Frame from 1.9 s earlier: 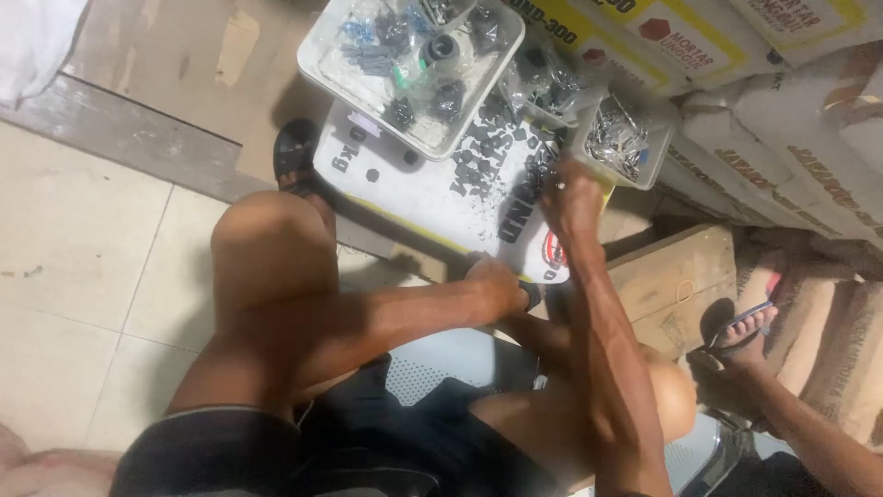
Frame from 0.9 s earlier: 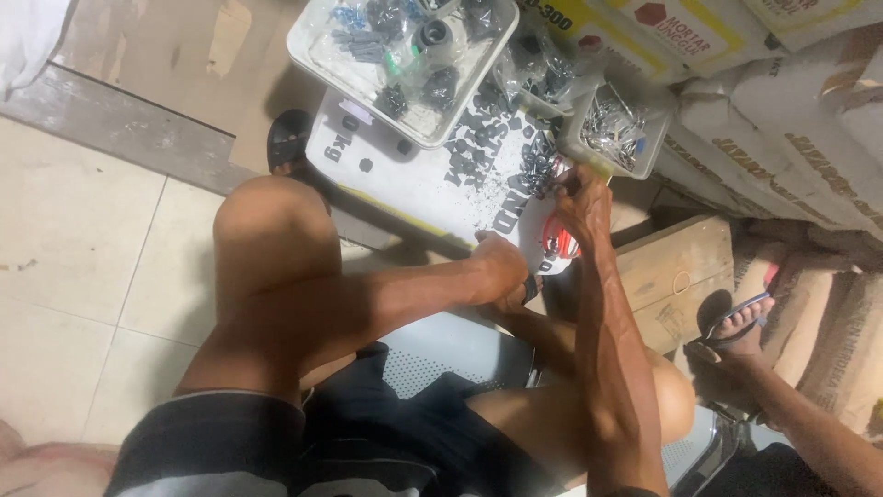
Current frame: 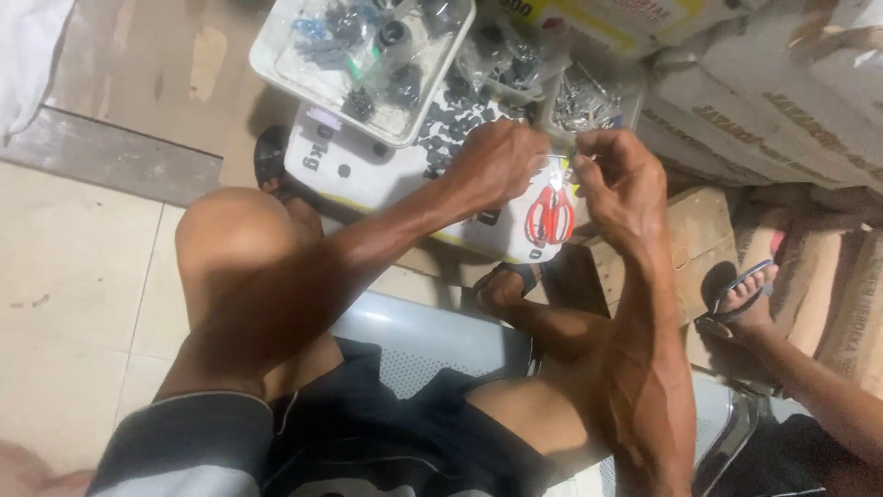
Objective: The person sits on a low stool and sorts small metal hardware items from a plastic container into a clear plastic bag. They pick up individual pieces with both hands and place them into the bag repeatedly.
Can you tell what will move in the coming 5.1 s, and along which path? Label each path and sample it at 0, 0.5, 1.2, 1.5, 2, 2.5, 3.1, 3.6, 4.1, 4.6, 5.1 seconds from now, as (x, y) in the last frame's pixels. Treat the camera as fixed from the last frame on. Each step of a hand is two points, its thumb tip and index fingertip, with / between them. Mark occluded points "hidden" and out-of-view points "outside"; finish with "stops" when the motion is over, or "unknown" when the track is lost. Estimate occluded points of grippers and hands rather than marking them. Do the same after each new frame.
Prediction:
small metal screw: (566, 152) (551, 139) (573, 171) (584, 169) (595, 173) (589, 168) (559, 150) (551, 147) (548, 142) (497, 132) hidden
left hand: (537, 161)/(529, 175) (537, 150)/(537, 159) (529, 155)/(526, 154) (513, 166)/(513, 170) (461, 149)/(466, 145) (539, 128)/(545, 126) (534, 126)/(539, 119) (530, 136)/(541, 132) (535, 141)/(548, 138) (461, 172)/(461, 162) (454, 155)/(460, 146)
right hand: (583, 162)/(581, 144) (557, 153)/(555, 135) (570, 192)/(570, 184) (587, 186)/(589, 182) (597, 188)/(600, 184) (587, 177)/(588, 161) (566, 163)/(565, 152) (564, 158)/(564, 150) (554, 143)/(556, 140) (488, 161)/(489, 146) (536, 196)/(531, 190)

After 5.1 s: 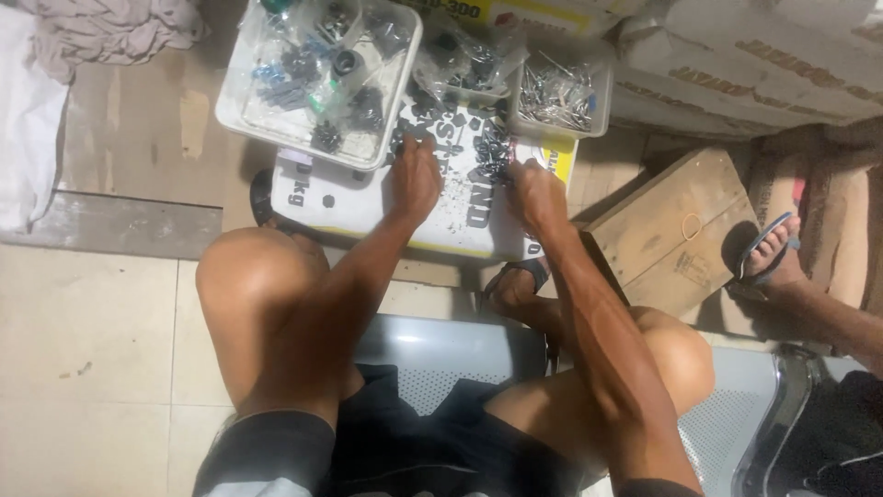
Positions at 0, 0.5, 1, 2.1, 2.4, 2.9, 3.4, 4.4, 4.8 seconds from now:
small metal screw: (512, 171) (529, 167) (526, 139) (515, 147) (528, 115) (510, 134) (513, 173) hidden hidden
metal screw with washer: hidden hidden hidden hidden hidden hidden hidden (540, 165) (553, 145)
left hand: (425, 160)/(430, 150) (424, 152)/(429, 147) (517, 154)/(526, 146) (503, 148)/(502, 161) (525, 104)/(511, 109) (498, 123)/(502, 129) (445, 146)/(439, 108) (499, 109)/(505, 99) (519, 133)/(529, 135)
right hand: (521, 186)/(515, 181) (526, 175)/(518, 175) (542, 144)/(536, 134) (518, 152)/(524, 154) (534, 121)/(536, 119) (516, 144)/(521, 143) (523, 189)/(515, 194) (524, 183)/(530, 177) (563, 144)/(559, 130)

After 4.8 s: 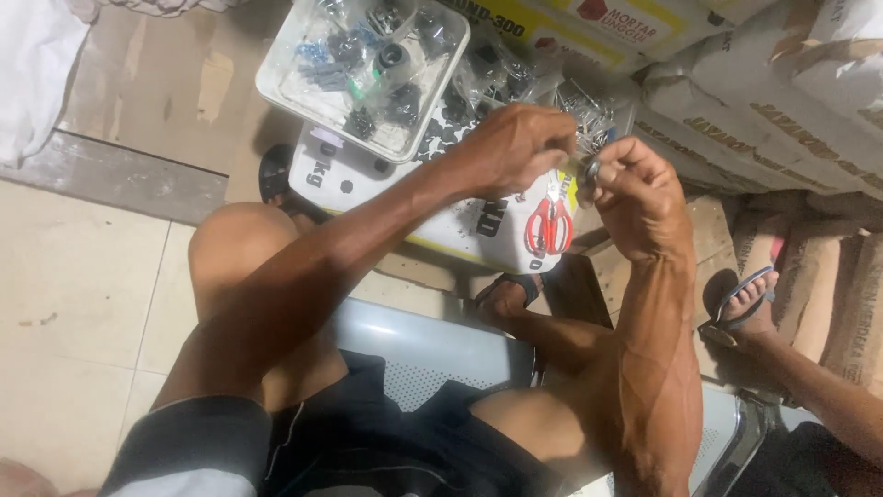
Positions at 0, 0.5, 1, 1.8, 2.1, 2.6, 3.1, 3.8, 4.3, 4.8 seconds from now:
metal screw with washer: (590, 168) (577, 152) (541, 177) (553, 150) (556, 150) (556, 162) (605, 182) (607, 175) (574, 151) (556, 155)
left hand: (558, 152)/(567, 155) (541, 156)/(546, 165) (516, 176)/(519, 181) (532, 133)/(535, 158) (522, 135)/(536, 156) (548, 149)/(554, 156) (494, 164)/(498, 167) (478, 133)/(464, 161) (544, 125)/(545, 119) (541, 142)/(550, 143)
right hand: (601, 169)/(598, 156) (581, 171)/(583, 153) (546, 193)/(543, 179) (562, 160)/(562, 160) (557, 158)/(564, 149) (555, 166)/(565, 165) (601, 186)/(609, 176) (594, 179)/(609, 179) (581, 165)/(582, 150) (565, 166)/(564, 161)

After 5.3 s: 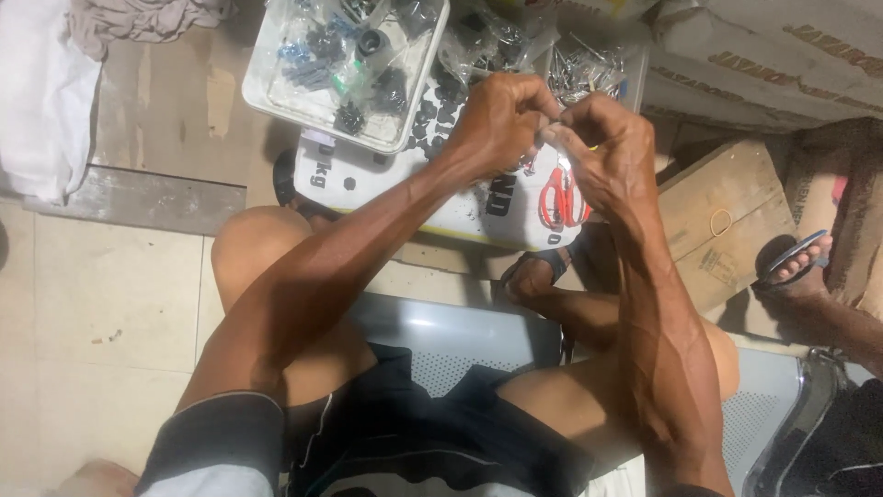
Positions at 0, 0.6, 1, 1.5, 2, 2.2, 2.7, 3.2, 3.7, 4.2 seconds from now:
metal screw with washer: hidden hidden hidden hidden hidden hidden (553, 118) (552, 94) (534, 87) (508, 107)
left hand: (542, 126)/(553, 127) (508, 87)/(510, 95) (512, 83)/(513, 92) (513, 61)/(509, 73) (510, 84)/(514, 95) (518, 88)/(513, 103) (516, 103)/(527, 117) (522, 81)/(519, 100) (521, 58)/(497, 63) (491, 64)/(495, 60)
right hand: (546, 127)/(564, 134) (491, 143)/(502, 147) (545, 162)/(544, 168) (497, 146)/(494, 157) (494, 124)/(490, 134) (490, 127)/(486, 132) (575, 117)/(563, 113) (568, 97)/(563, 89) (533, 89)/(545, 83) (517, 113)/(521, 118)

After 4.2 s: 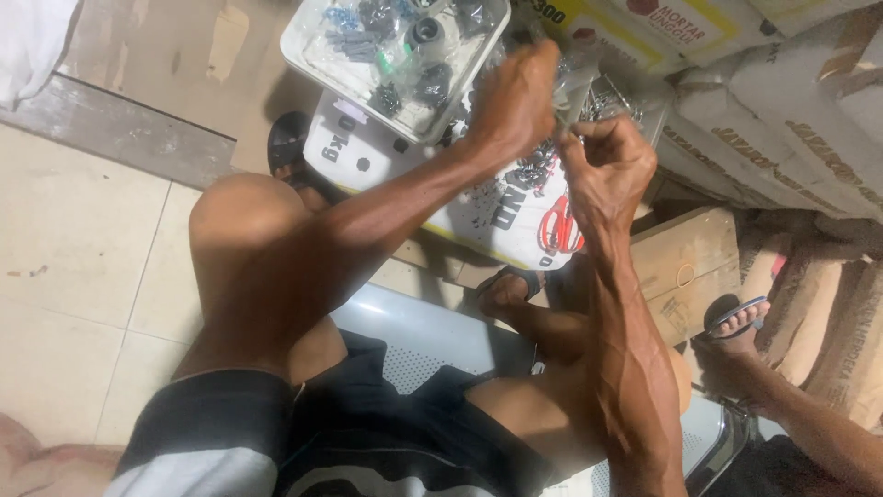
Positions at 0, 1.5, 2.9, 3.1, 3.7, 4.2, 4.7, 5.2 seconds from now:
metal screw with washer: (566, 128) (601, 135) (576, 118) (569, 107) hidden hidden hidden hidden
long metal screw: hidden hidden hidden hidden hidden hidden (607, 155) (575, 136)
left hand: (546, 81)/(551, 79) (571, 86)/(574, 80) (557, 98)/(567, 101) (560, 108)/(569, 113) (521, 102)/(518, 98) (486, 170)/(483, 167) (454, 160)/(452, 158) (550, 100)/(549, 97)
right hand: (572, 136)/(576, 142) (607, 140)/(614, 122) (595, 122)/(585, 124) (572, 111)/(580, 111) (508, 123)/(512, 130) (501, 162)/(518, 140) (615, 165)/(606, 149) (584, 156)/(585, 130)

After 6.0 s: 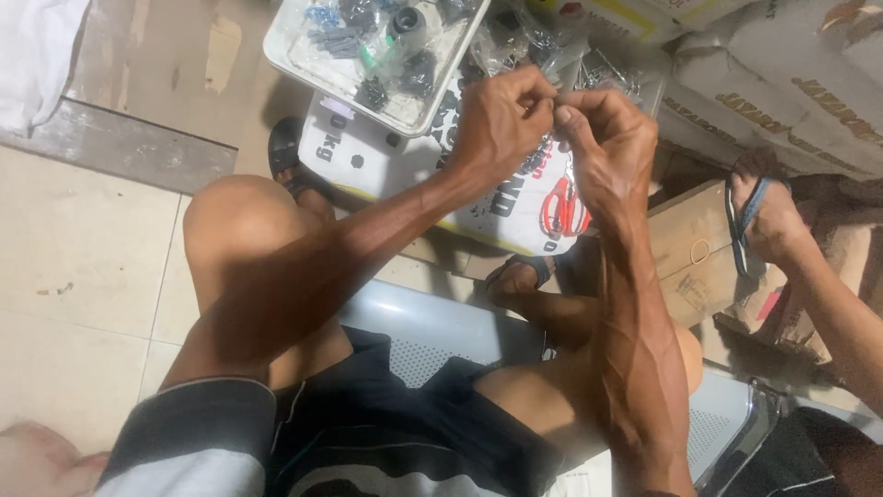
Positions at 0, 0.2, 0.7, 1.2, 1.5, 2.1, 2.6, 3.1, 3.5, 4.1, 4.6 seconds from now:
long metal screw: (557, 102) (556, 93) (524, 119) hidden hidden hidden hidden hidden hidden hidden hidden
metal screw with washer: hidden hidden hidden hidden (533, 141) (604, 101) (559, 120) (564, 97) (554, 120) (516, 127) hidden
left hand: (547, 98)/(554, 105) (545, 95)/(554, 99) (491, 109)/(500, 123) (512, 90)/(510, 93) (513, 109)/(522, 114) (560, 106)/(562, 111) (545, 116)/(549, 125) (551, 86)/(555, 101) (540, 97)/(547, 106) (479, 94)/(483, 106) (492, 141)/(485, 133)
right hand: (563, 107)/(561, 111) (553, 94)/(569, 80) (529, 115)/(520, 111) (524, 157)/(520, 158) (529, 136)/(530, 140) (621, 95)/(618, 91) (567, 129)/(564, 125) (564, 97)/(569, 100) (559, 126)/(558, 135) (530, 139)/(519, 136) (528, 177)/(539, 169)

